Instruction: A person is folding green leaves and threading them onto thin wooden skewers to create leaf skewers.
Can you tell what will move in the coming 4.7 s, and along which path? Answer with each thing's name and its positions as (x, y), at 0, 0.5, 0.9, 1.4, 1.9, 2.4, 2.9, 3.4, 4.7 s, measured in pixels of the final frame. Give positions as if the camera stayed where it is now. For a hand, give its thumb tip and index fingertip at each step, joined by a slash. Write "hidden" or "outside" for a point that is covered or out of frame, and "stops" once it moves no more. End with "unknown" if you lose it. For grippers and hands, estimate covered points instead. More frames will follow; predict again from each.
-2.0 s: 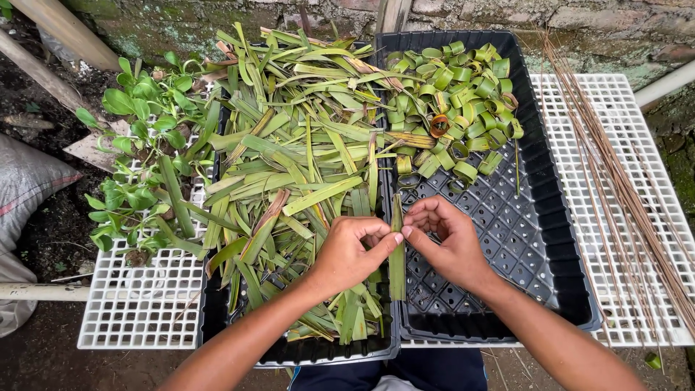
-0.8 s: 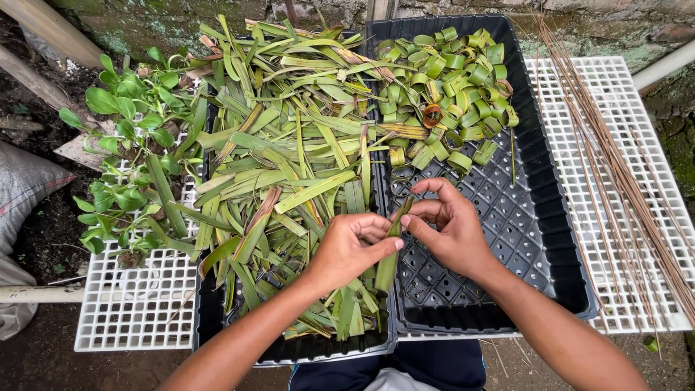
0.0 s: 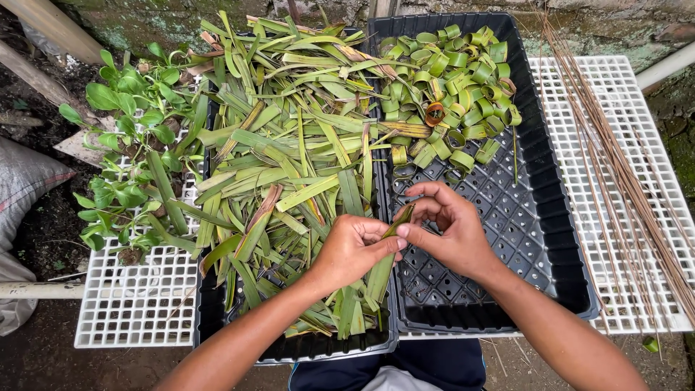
olive-green leaf strip with brownish tip: (389, 248) (388, 250) (387, 254) (416, 235) (416, 239) (379, 226) (374, 221) (391, 226) (397, 233)
left hand: (406, 243)/(406, 246) (400, 246)/(399, 251) (404, 243)/(410, 248) (415, 278)/(410, 284) (373, 237)/(370, 258) (376, 215)/(380, 223) (370, 204)/(373, 206) (379, 218)/(391, 208) (379, 223)/(391, 223)
right hand: (401, 230)/(408, 195) (405, 217)/(396, 216) (401, 220)/(393, 230) (416, 198)/(414, 218) (423, 191)/(418, 204) (408, 224)/(399, 208) (388, 252)/(380, 255) (399, 230)/(406, 192) (412, 222)/(409, 190)

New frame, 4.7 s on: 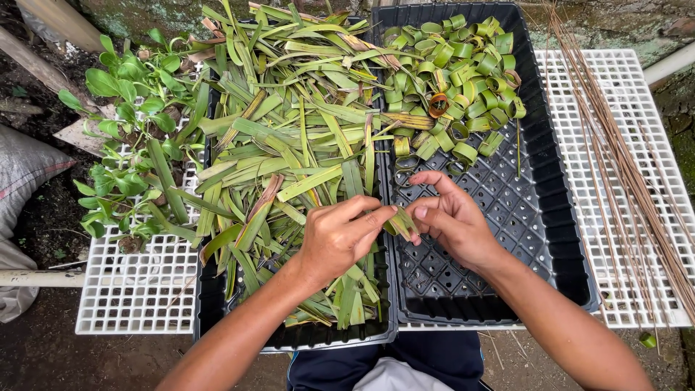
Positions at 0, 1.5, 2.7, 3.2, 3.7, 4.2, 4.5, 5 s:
olive-green leaf strip with brownish tip: (401, 223) (364, 188) (365, 187) (373, 195) (378, 193) (380, 196) (383, 198) (387, 203)
thin wooden skewer: hidden hidden (477, 221) (476, 246) (476, 242) (478, 207) (473, 200) (472, 196)
left hand: (383, 212)/(395, 212) (370, 197)/(372, 182) (367, 198)/(371, 183) (370, 204)/(381, 190) (378, 207)/(383, 187) (376, 210)/(380, 190) (377, 212)/(385, 190) (374, 210)/(382, 203)
right hand: (416, 212)/(413, 180) (413, 218)/(415, 207) (391, 200)/(381, 199) (392, 207)/(385, 211) (395, 204)/(387, 204) (394, 199)/(386, 202) (394, 203)/(390, 202) (392, 205)/(393, 210)

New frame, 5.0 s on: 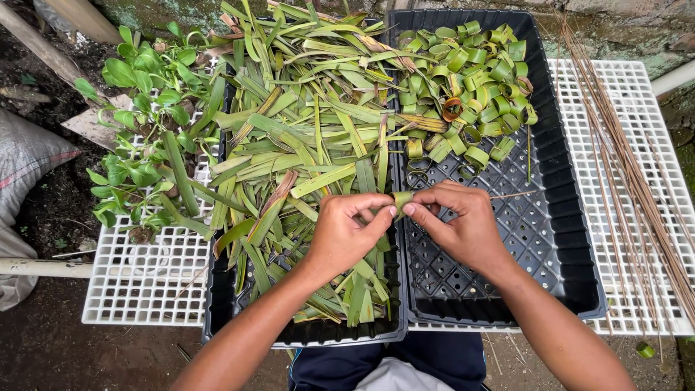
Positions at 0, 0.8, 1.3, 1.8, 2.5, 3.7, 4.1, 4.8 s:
olive-green leaf strip with brownish tip: (403, 202) (400, 211) (401, 214) (402, 206) (388, 202) (422, 218) (437, 198) (437, 198)
thin wooden skewer: (490, 198) (482, 198) (481, 198) (490, 202) (491, 222) (590, 234) (587, 253) (491, 289)
left hand: (390, 208)/(398, 202) (389, 217)/(400, 216) (387, 220)/(403, 216) (387, 215)/(402, 201) (389, 210)/(392, 204) (427, 221)/(436, 220) (318, 215)/(326, 201) (273, 278)/(277, 266)
right hand: (408, 205)/(410, 209) (402, 213)/(402, 218) (403, 214)/(402, 218) (413, 208)/(405, 205) (407, 215)/(397, 209) (492, 219)/(479, 209) (506, 224)/(497, 217) (477, 294)/(469, 267)

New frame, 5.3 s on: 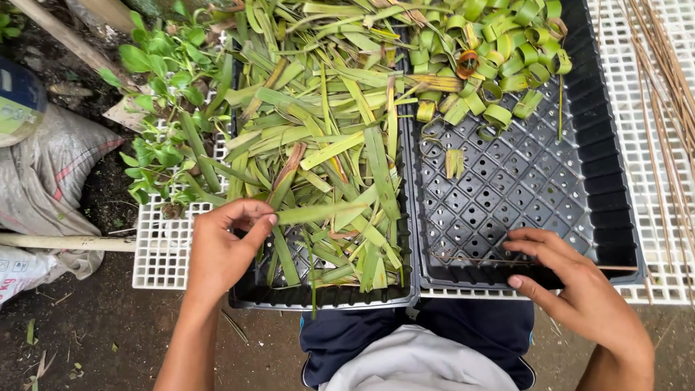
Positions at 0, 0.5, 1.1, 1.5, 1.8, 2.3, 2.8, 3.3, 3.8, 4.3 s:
flat light-green leaf strip: (318, 213) (290, 188) hidden hidden hidden hidden hidden hidden hidden hidden
long grey-green leaf strip: (381, 173) (381, 173) (381, 173) (381, 173) (381, 173) (377, 172) (400, 233) (383, 194) (397, 197) (391, 203)
left hand: (273, 220)/(275, 216) (259, 209)/(259, 199) (328, 241)/(315, 255) (366, 280)/(385, 275) (352, 281)/(359, 281) (354, 210)/(355, 210) (353, 209)/(353, 214) (353, 177)/(373, 148) (380, 172)/(395, 130) (385, 173)/(394, 140)
right hand: (514, 284)/(501, 250) (497, 278)/(485, 244) (490, 273)/(482, 242) (489, 272)/(484, 242) (485, 269)/(479, 240) (469, 264)/(461, 235) (470, 258)/(462, 233) (446, 238)/(435, 208) (407, 195)/(397, 195) (401, 195)/(390, 192)

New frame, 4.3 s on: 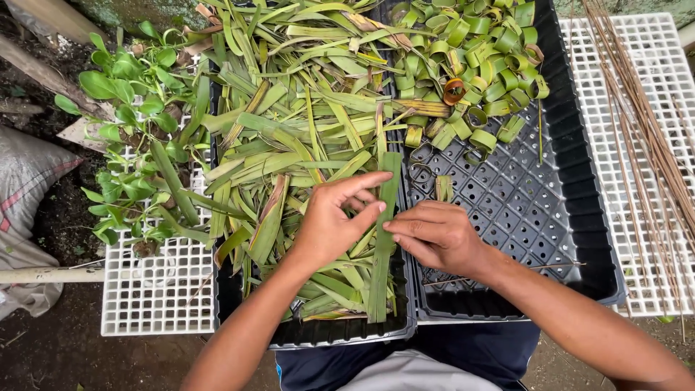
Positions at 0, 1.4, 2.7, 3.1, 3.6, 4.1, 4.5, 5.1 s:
long grey-green leaf strip: (384, 237) (328, 181) (258, 146) stops
left hand: (376, 205)/(385, 173) (344, 239)/(347, 241) (294, 255)/(313, 211) (331, 313)/(329, 264) (304, 213)/(306, 186) (281, 205)/(294, 164) (266, 158)/(277, 139) (318, 213)/(313, 217)
right hand: (394, 229)/(383, 226) (419, 196)/(406, 186) (422, 192)/(414, 181) (387, 233)/(378, 221) (342, 201)/(333, 185) (355, 242)/(352, 235) (353, 253)/(337, 234) (340, 200)/(332, 199)

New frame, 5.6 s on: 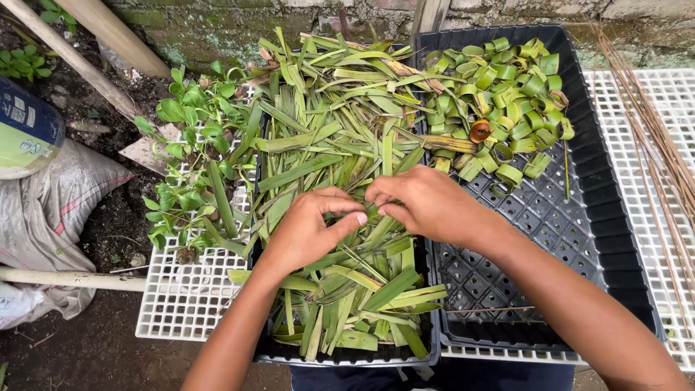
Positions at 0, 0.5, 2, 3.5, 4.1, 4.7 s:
green leaf strip with yellow-orange edge: (369, 209) (406, 213) (431, 236) (434, 232) (434, 223) (431, 222)
left hand: (359, 216)/(367, 210) (404, 211)/(404, 203) (417, 224)/(425, 229) (418, 232)/(418, 231) (436, 236)/(437, 231) (430, 233)/(431, 229)
right hand: (381, 210)/(375, 209) (434, 233)/(423, 226) (430, 240)/(440, 199) (446, 234)/(463, 222) (447, 234)/(465, 224) (440, 234)/(456, 227)

